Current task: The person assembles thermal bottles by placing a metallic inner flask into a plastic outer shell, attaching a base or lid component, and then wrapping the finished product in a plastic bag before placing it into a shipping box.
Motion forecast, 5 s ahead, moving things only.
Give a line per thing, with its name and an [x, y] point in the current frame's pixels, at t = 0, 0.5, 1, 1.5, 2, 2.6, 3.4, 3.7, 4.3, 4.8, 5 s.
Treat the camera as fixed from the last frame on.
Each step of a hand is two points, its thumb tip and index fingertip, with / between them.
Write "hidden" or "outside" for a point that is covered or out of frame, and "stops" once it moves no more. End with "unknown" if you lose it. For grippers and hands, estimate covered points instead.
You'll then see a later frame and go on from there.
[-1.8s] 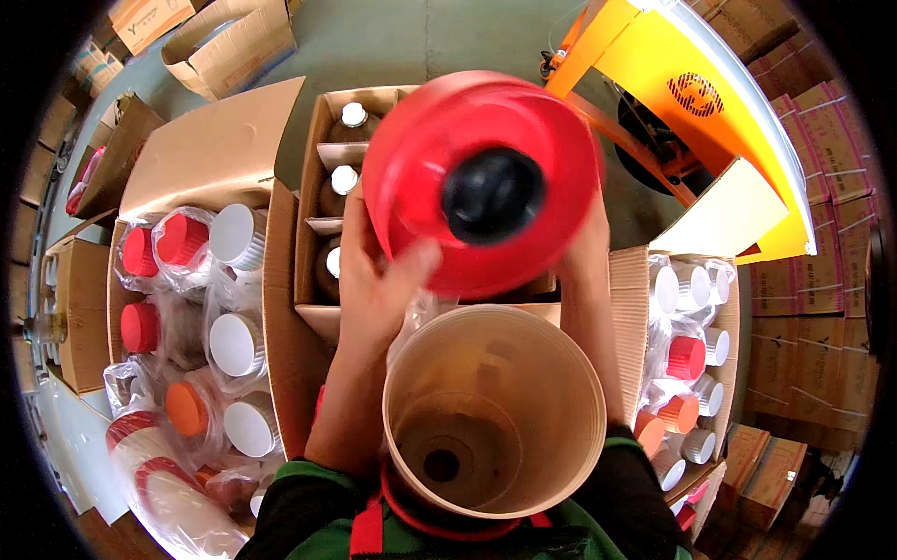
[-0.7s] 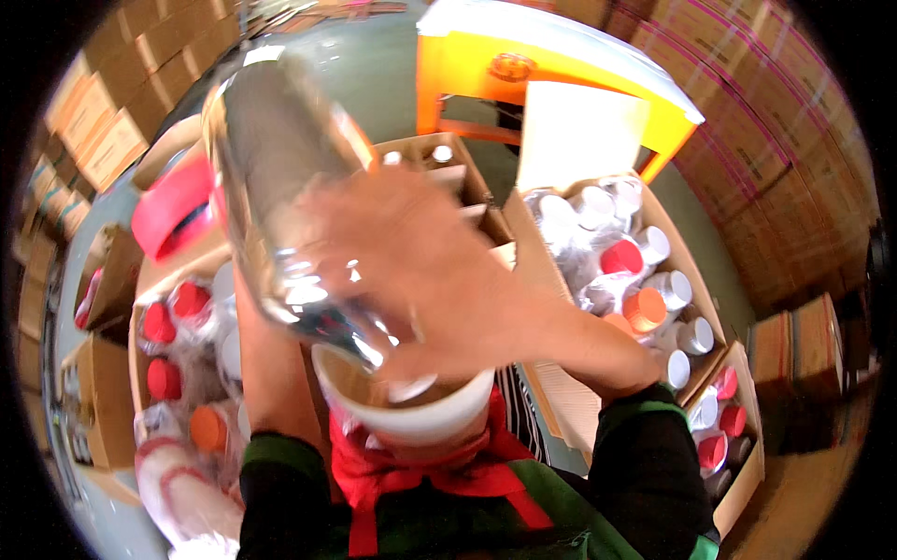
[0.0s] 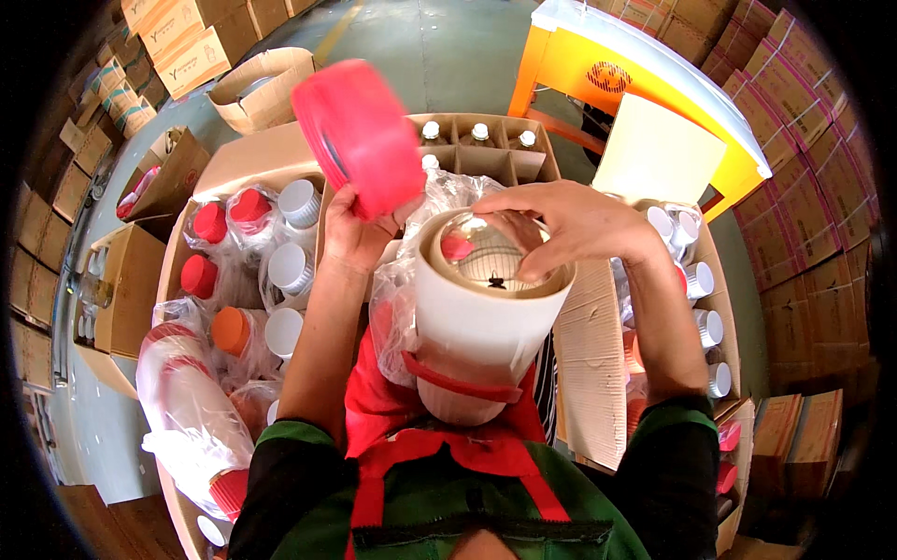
red thermos base with black plug: [359, 137] [433, 131] [570, 98] [490, 178] [512, 234] [487, 233] [486, 226] [485, 223] [526, 222] [564, 297] [520, 258]
white thermos shell with red handle and cap: [484, 322] [484, 322] [484, 322] [484, 322] [481, 334] [476, 337] [477, 334] [472, 330] [483, 361] [480, 357] [474, 349]
clear plastic bag: [404, 280] [404, 280] [404, 280] [404, 280] [404, 280] [404, 280] [404, 280] [404, 280] [404, 280] [421, 269] [410, 122]
left hand: [353, 168]/[384, 146] [380, 115]/[368, 105] [497, 221]/[404, 73] [439, 223]/[454, 142] [496, 282]/[482, 199] [424, 133]/[497, 180] [477, 266]/[485, 171] [460, 247]/[475, 195] [556, 276]/[544, 244] [422, 237]/[404, 228] [403, 146]/[407, 132]
right hand: [517, 264]/[487, 203] [485, 212]/[460, 125] [520, 132]/[553, 65] [601, 133]/[558, 145] [600, 217]/[548, 217] [530, 208]/[529, 233] [564, 190]/[513, 154] [630, 194]/[538, 183] [570, 145]/[548, 154] [668, 206]/[647, 254] [639, 145]/[575, 132]

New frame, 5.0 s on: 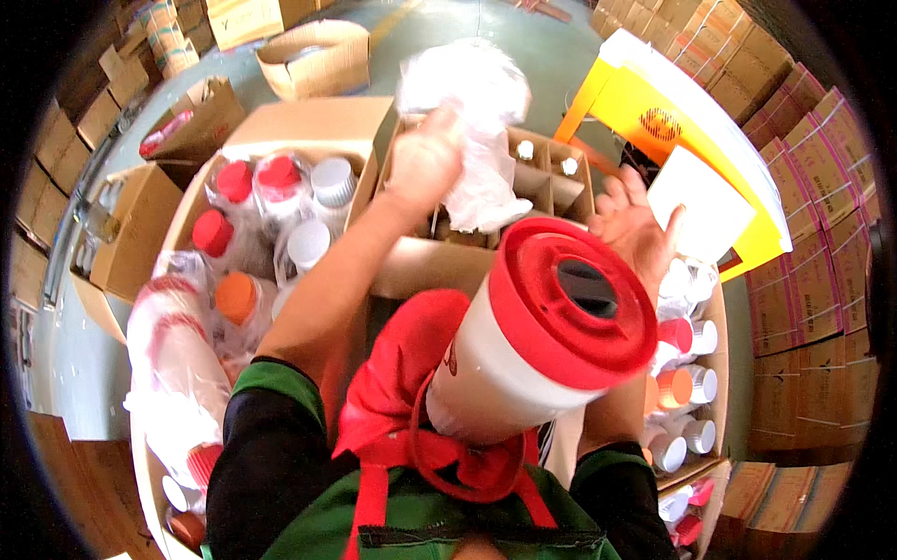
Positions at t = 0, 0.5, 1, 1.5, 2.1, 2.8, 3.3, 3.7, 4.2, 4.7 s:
red thermos base with black plug: [575, 301] [575, 301] [575, 301] [575, 301] [575, 301] [484, 193] [667, 282] hidden hidden hidden
white thermos shell with red handle and cap: [498, 371] [498, 371] [498, 371] [498, 371] [498, 371] [465, 304] [673, 355] [661, 338] [639, 331] [639, 331]
clear plastic bag: [469, 129] [505, 165] [464, 215] [497, 185] [469, 277] [457, 251] [666, 350] [656, 339] [631, 341] [631, 341]
white thermos shell with grey handle: hidden [633, 281] [633, 281] [633, 281] [633, 281] [633, 281] [633, 281] [633, 281] [622, 268] [679, 255]
clear plastic bag: hidden [633, 284] [633, 284] [633, 284] [633, 284] [633, 284] [633, 284] [633, 284] [623, 270] [683, 248]
grey ribbed cup cap: [639, 263] [639, 263] [639, 263] [639, 263] [639, 263] [639, 263] [639, 263] [639, 263] [621, 258] [714, 253]
left hand: [455, 151]/[461, 138] [484, 148]/[467, 138] [478, 162]/[481, 163] [510, 167]/[504, 173] [426, 382]/[464, 398] [396, 291]/[425, 290] [610, 428]/[620, 434] [511, 320]/[521, 313] [442, 306]/[445, 303] [452, 302]/[454, 296]
right hand: [688, 204]/[631, 178] [537, 169]/[543, 149] [524, 209]/[529, 186] [525, 188]/[531, 167] [537, 309]/[533, 289] [504, 365]/[515, 322] [634, 405]/[661, 379] [680, 381]/[680, 375] [617, 257]/[616, 237] [722, 206]/[713, 214]

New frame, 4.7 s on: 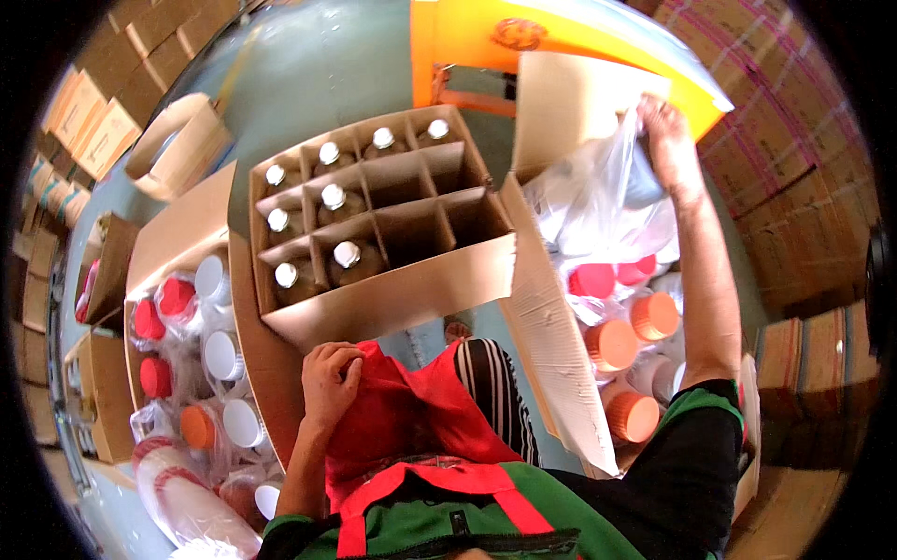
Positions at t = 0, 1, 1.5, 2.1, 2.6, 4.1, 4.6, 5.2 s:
white thermos shell with grey handle: [589, 210] [401, 379] [429, 421] [396, 375] [381, 352] [408, 346] [408, 358] [408, 358]
grey thermos base with black plug: hidden [376, 262] [455, 332] [370, 261] [293, 257] [285, 247] [208, 215] [172, 259]
silvery inner flask: [292, 280] [292, 280] [292, 280] [292, 280] [292, 280] [292, 280] [299, 289] [226, 224]
clear plastic bag: [591, 199] [77, 339] [273, 265] [337, 486] hidden hidden hidden hidden
right hand: [634, 106]/[627, 119] [444, 271]/[411, 274] [556, 379]/[507, 330] [376, 217]/[404, 240] [391, 234]/[362, 232] [334, 227]/[333, 204] [305, 293]/[288, 269] [247, 225]/[252, 172]

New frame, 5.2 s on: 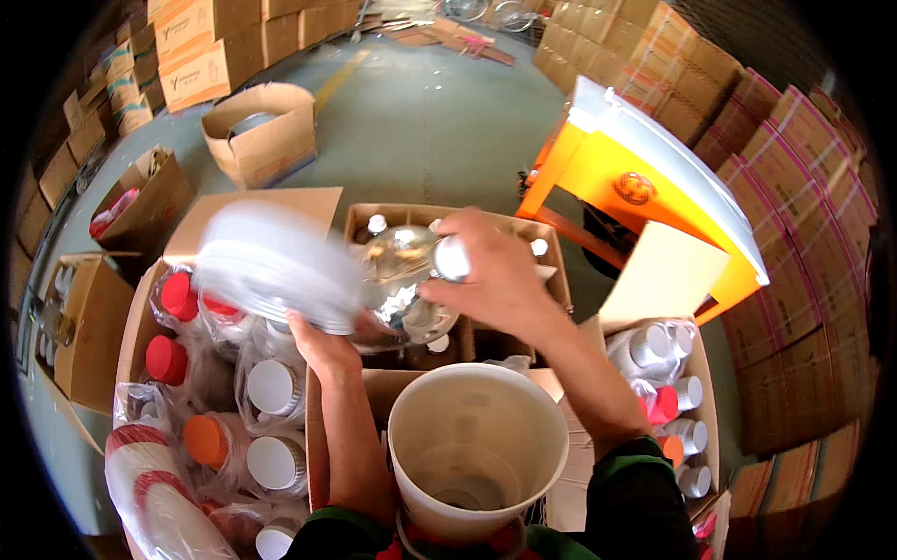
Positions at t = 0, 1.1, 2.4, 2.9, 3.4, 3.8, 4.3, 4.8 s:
white thermos shell with grey handle: [474, 451] [474, 451] [474, 451] [474, 451] [481, 466] [461, 474] [434, 487] [477, 475]
grey thermos base with black plug: [278, 266] [293, 484] [643, 453] [535, 367] [560, 464] [562, 464] [543, 461] [564, 469]
silvery inner flask: [404, 284] [525, 507] [539, 478] [539, 478] hidden hidden hidden hidden
left hand: [295, 291]/[309, 266] [390, 497]/[469, 436] outside/[381, 513] [500, 475]/[433, 372] [530, 487]/[531, 425] [545, 501]/[529, 434] [392, 402]/[492, 371] [492, 402]/[528, 395]
right hand: [424, 296]/[445, 244] [560, 536]/[537, 466] [621, 512]/[651, 375] [677, 411]/[616, 421] [675, 414]/[596, 410] [663, 412]/[592, 417] [535, 545]/[572, 507] [655, 468]/[631, 459]

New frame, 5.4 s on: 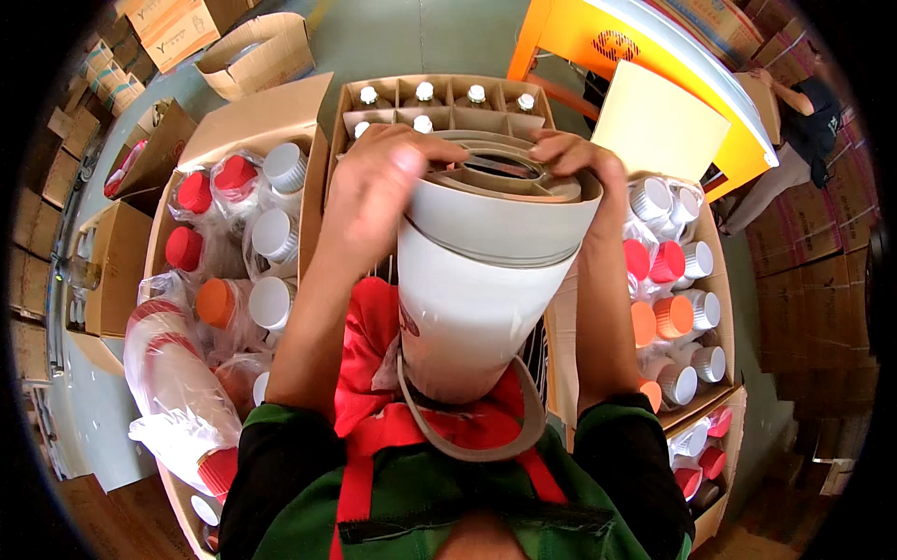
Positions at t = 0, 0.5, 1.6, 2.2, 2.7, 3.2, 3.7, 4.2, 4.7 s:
white thermos shell with grey handle: [469, 315] [479, 331] [467, 306] [462, 298] [464, 300] [464, 322] [458, 346] [463, 364] [487, 333]
grey thermos base with black plug: [498, 193] [522, 213] [508, 185] [487, 184] [501, 188] [505, 184] [484, 246] [529, 285] [580, 269]
clear plastic bag: [388, 367] [388, 367] [388, 367] [388, 367] [388, 367] [388, 367] [388, 365] [410, 265] [438, 159]
left hand: [427, 155]/[452, 154] [537, 225]/[501, 190] [476, 257]/[480, 137] unknown
right hand: [618, 153]/[566, 176] [622, 194]/[584, 219] [674, 244]/[569, 165] [601, 162]/[557, 155] [611, 170]/[574, 163] [585, 136]/[534, 133] [542, 209]/[499, 204] [541, 298]/[558, 262] [594, 269]/[600, 242]

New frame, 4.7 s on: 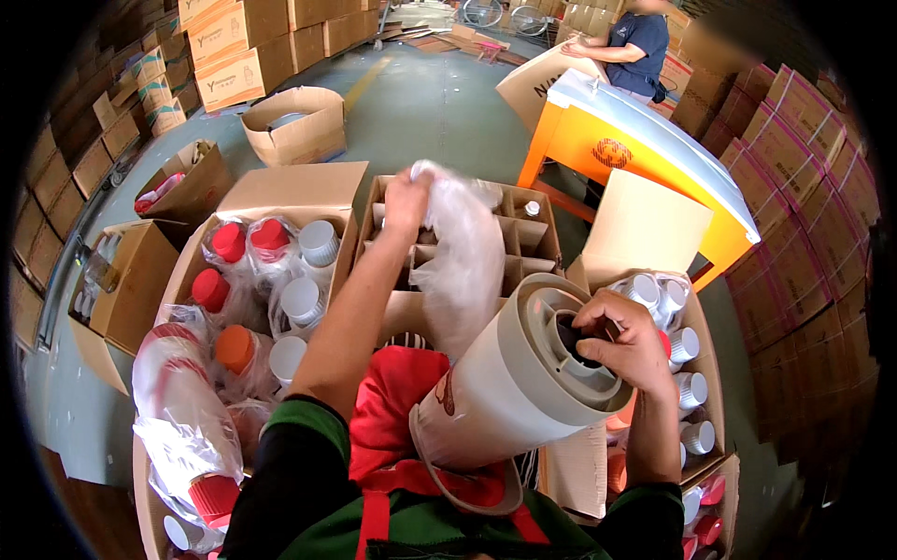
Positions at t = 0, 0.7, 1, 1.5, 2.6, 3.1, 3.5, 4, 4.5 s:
white thermos shell with grey handle: [491, 399] [472, 385] [472, 385] [472, 385] [472, 385] [471, 362] [441, 287] [244, 303] [243, 305]
grey thermos base with black plug: [566, 347] [544, 337] [544, 337] [544, 337] [544, 337] [507, 276] [442, 179] hidden hidden
clear plastic bag: [457, 259] [465, 244] [436, 217] [446, 290] [516, 277] [490, 329] [444, 272] [246, 311] [245, 311]
grey ribbed cup cap: hidden hidden hidden hidden hidden hidden [459, 439] [459, 439] [384, 323]
left hand: [432, 181]/[436, 188] [444, 194]/[453, 201] [479, 220]/[491, 224] [411, 243]/[417, 245] [480, 408]/[497, 394] [407, 391]/[406, 358] [406, 388]/[395, 313] [261, 342]/[251, 351] [340, 329]/[374, 312]
right hand: [578, 347]/[582, 325] [530, 228]/[527, 229] [486, 221]/[476, 218] [506, 266]/[501, 259] [503, 321]/[513, 298] [504, 389]/[518, 355] [492, 288]/[466, 284] [368, 428]/[354, 422] [390, 352]/[403, 347]

